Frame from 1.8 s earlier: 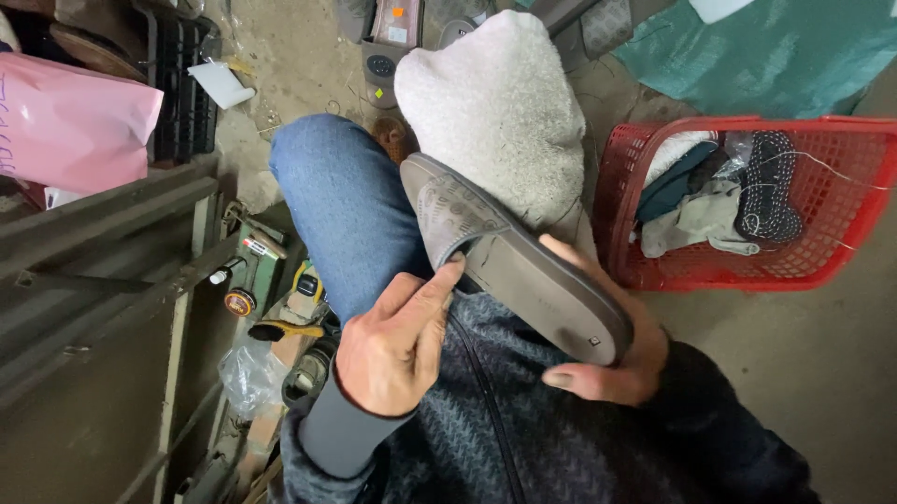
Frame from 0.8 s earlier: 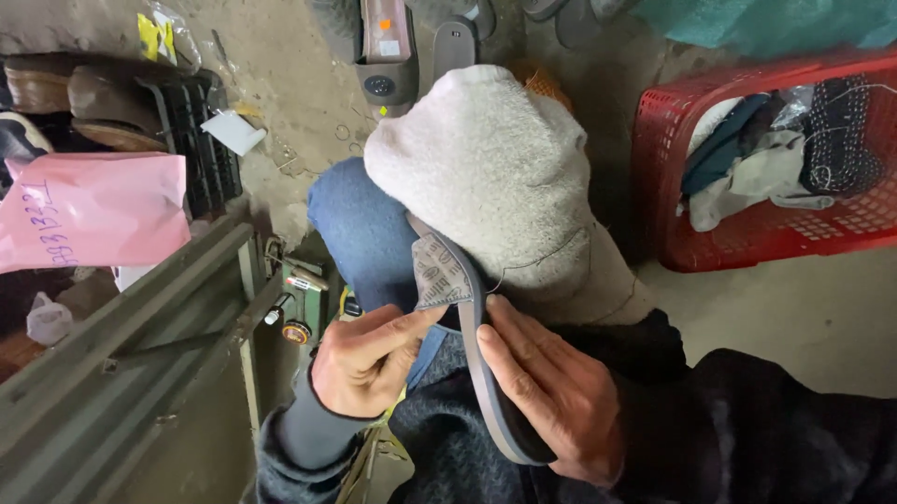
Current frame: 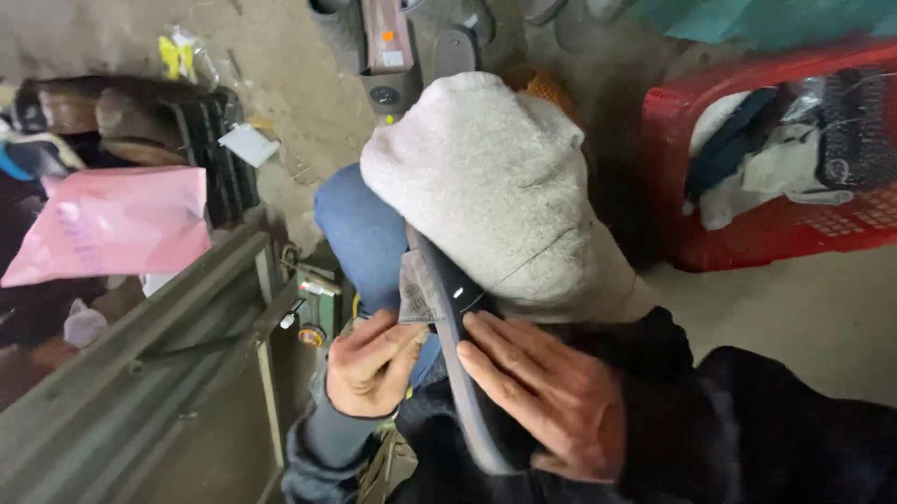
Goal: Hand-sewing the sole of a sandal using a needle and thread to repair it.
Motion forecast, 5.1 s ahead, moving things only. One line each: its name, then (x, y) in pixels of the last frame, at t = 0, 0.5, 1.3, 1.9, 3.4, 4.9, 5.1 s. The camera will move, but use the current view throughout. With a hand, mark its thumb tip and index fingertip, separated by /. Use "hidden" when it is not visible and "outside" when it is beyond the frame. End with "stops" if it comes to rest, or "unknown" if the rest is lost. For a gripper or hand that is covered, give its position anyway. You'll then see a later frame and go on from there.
grey patterned slide sandal: (457, 343) (438, 354) (423, 340) (443, 336) (441, 342) (483, 320) (482, 320)
sewing awl: (421, 316) (386, 340) (409, 330) (392, 342) (402, 383) (467, 346) (463, 344)
dark sewing thread: (533, 258) hidden hidden (454, 314) hidden hidden hidden
left hand: (414, 333)/(423, 327) (401, 342)/(364, 303) (407, 342)/(398, 295) (436, 347)/(379, 334) (411, 371)/(402, 346) (474, 338)/(462, 319) (469, 335)/(468, 321)
right hand: (511, 441)/(460, 349) (477, 346)/(482, 349) (484, 308)/(449, 285) (442, 325)/(433, 328) outside/(462, 411) (537, 413)/(516, 342) (538, 415)/(517, 344)

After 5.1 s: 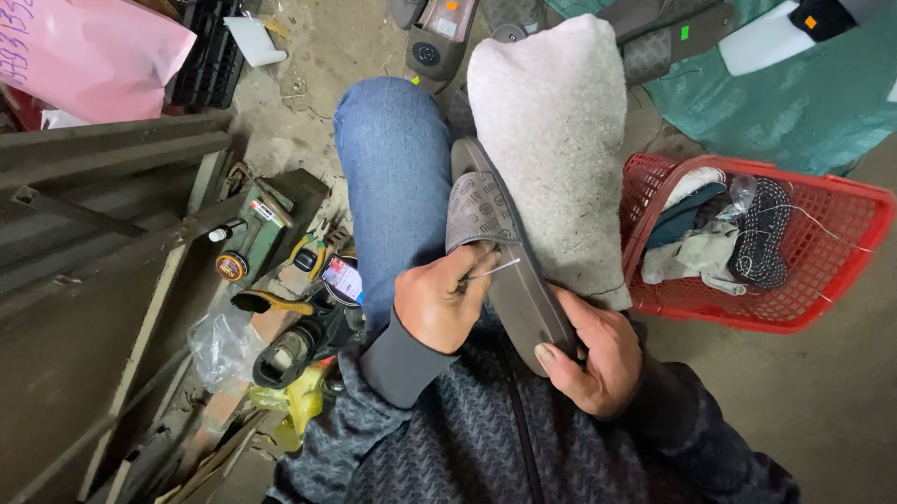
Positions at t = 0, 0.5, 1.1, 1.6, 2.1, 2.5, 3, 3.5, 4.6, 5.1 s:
grey patterned slide sandal: (505, 256) (505, 262) (505, 262) (505, 262) (493, 253) (495, 253) (449, 259) (459, 211) (452, 210) (517, 230)
sewing awl: (476, 276) (454, 297) (439, 288) (446, 287) (523, 302) (512, 295) (386, 332) (356, 205) (318, 257) (346, 322)
dark sewing thread: hidden (572, 265) (591, 263) (593, 256) (595, 254) (632, 232) (559, 221) hidden hidden (546, 276)
left hand: (486, 267)/(488, 256) (461, 272)/(460, 278) (443, 302)/(446, 287) (440, 302)/(451, 288) (568, 312)/(494, 294) (543, 306)/(485, 307) (421, 329)/(401, 338) (374, 204)/(368, 208) (377, 257)/(340, 236) (422, 314)/(377, 297)
right hand: (544, 348)/(531, 288) (606, 286)/(616, 309) (663, 301)/(677, 322) (688, 295)/(697, 320) (695, 292)/(715, 315) (865, 218)/(881, 246) (704, 192)/(726, 161) (464, 233)/(471, 191) (431, 189)/(448, 184) (545, 307)/(534, 290)

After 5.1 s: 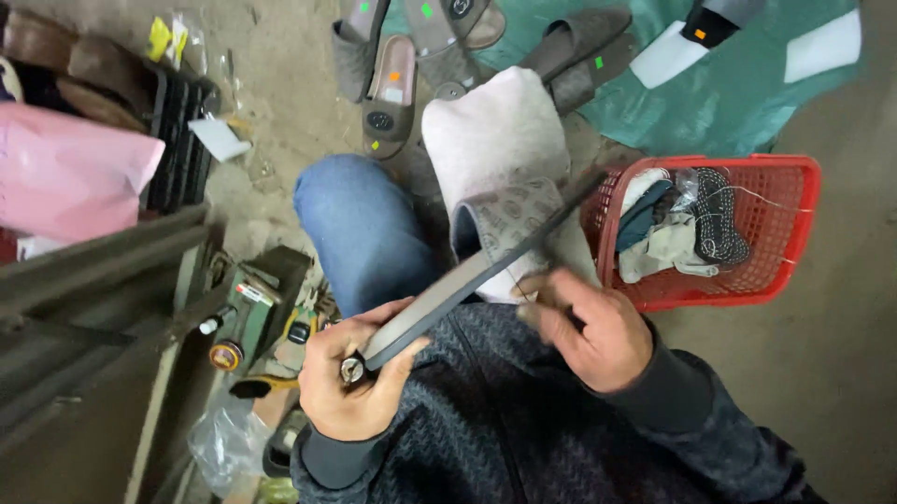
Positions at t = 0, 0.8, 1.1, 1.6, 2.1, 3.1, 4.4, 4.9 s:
grey patterned slide sandal: (491, 255) (540, 270) (557, 281) (566, 276) (491, 266) (463, 234) (450, 205) (447, 185)
sewing awl: (353, 370) (527, 454) (596, 468) (606, 464) hidden hidden (430, 332) (346, 266)
dark sewing thread: (527, 291) (604, 265) hidden hidden hidden hidden hidden (467, 226)
left hand: (421, 348)/(377, 340) (517, 374)/(510, 393) (570, 396)/(564, 402) (579, 388)/(576, 393) (580, 423)/(579, 435) (593, 392)/(580, 376) (456, 319)/(399, 248) (357, 253)/(348, 222)
right hand: (531, 318)/(519, 306) (596, 278)/(608, 254) (603, 287)/(598, 278) (591, 285)/(587, 287) (530, 256)/(525, 261) (513, 244)/(498, 235) (477, 236)/(478, 231) (436, 224)/(462, 229)

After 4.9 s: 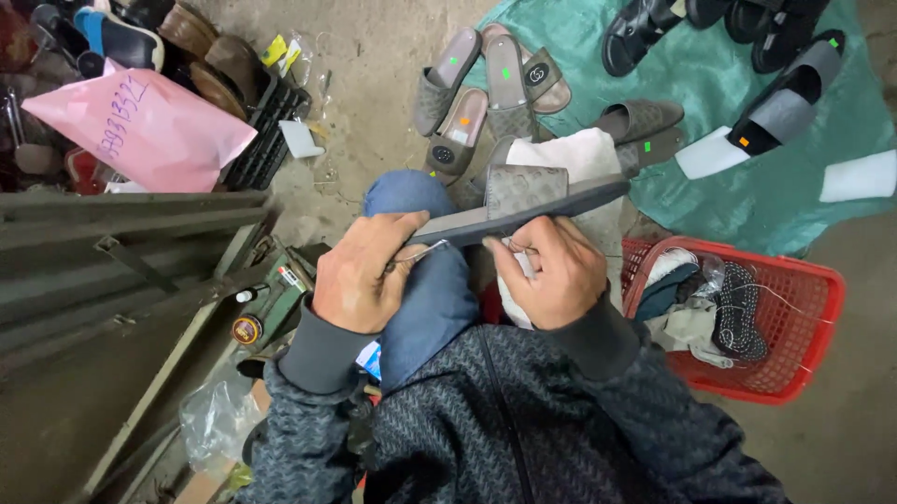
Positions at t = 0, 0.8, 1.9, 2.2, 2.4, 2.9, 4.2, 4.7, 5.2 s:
grey patterned slide sandal: (512, 210) (456, 191) (470, 195) (476, 194) (484, 195) (504, 196) stops
sewing awl: (413, 255) hidden (259, 267) (294, 278) (386, 277) hidden hidden hidden hidden
lighter with red top: (292, 279) hidden (274, 273) (335, 270) (422, 267) (456, 246) (451, 251) (452, 248) (351, 243)
dark sewing thread: (516, 252) (502, 222) (575, 236) (581, 238) (597, 241) (627, 242) (638, 242) (639, 244) (644, 248)
left hand: (425, 247)/(426, 219) (281, 209)/(291, 192) (278, 272)/(270, 278) (350, 267)/(328, 257) (425, 268)/(411, 247) (453, 245)/(468, 247) (445, 227)/(471, 256) (449, 221)/(482, 243) (400, 220)/(345, 181)
right hand: (496, 239)/(518, 248) (482, 218)/(487, 217) (476, 241)/(480, 233) (482, 245)/(480, 225) (487, 239)/(489, 237) (505, 242)/(502, 239) (507, 244)/(498, 243) (508, 243)/(500, 244) (514, 240)/(509, 240)

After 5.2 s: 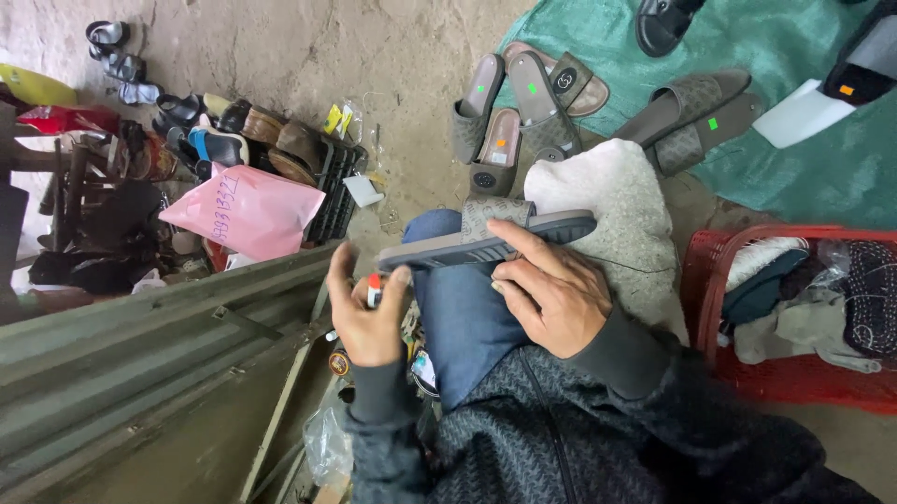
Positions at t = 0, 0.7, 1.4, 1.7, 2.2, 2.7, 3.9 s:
grey patterned slide sandal: (488, 238) (500, 248) (517, 263) (523, 258) (539, 237) (531, 258) (497, 275)
sewing awl: hidden hidden (272, 362) (262, 362) (279, 366) (303, 371) (291, 373)
lighter with red top: (374, 291) (349, 301) (294, 342) (283, 342) (299, 352) (319, 356) (302, 356)
left hand: (408, 267)/(358, 242) (375, 281)/(377, 297) (317, 315)/(340, 325) (310, 315)/(333, 321) (339, 330)/(335, 295) (372, 326)/(360, 308) (350, 321)/(340, 296)
right hand: (497, 277)/(495, 277) (575, 241)/(586, 176) (606, 284)/(617, 211) (605, 272)/(612, 202) (620, 258)/(624, 178) (623, 264)/(627, 187) (611, 264)/(605, 237)

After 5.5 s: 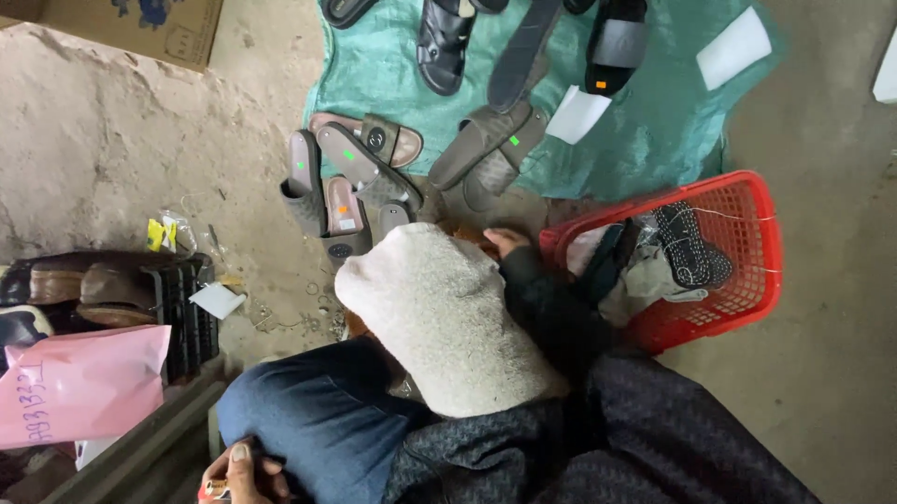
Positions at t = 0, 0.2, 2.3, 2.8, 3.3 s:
grey patterned slide sandal: (524, 56) (524, 56) (509, 51) (523, 41) (541, 44)
right hand: (485, 231)/(486, 229) (498, 261)/(494, 241) (472, 121)/(496, 85) (491, 89)/(510, 47) (607, 13)/(609, 36)

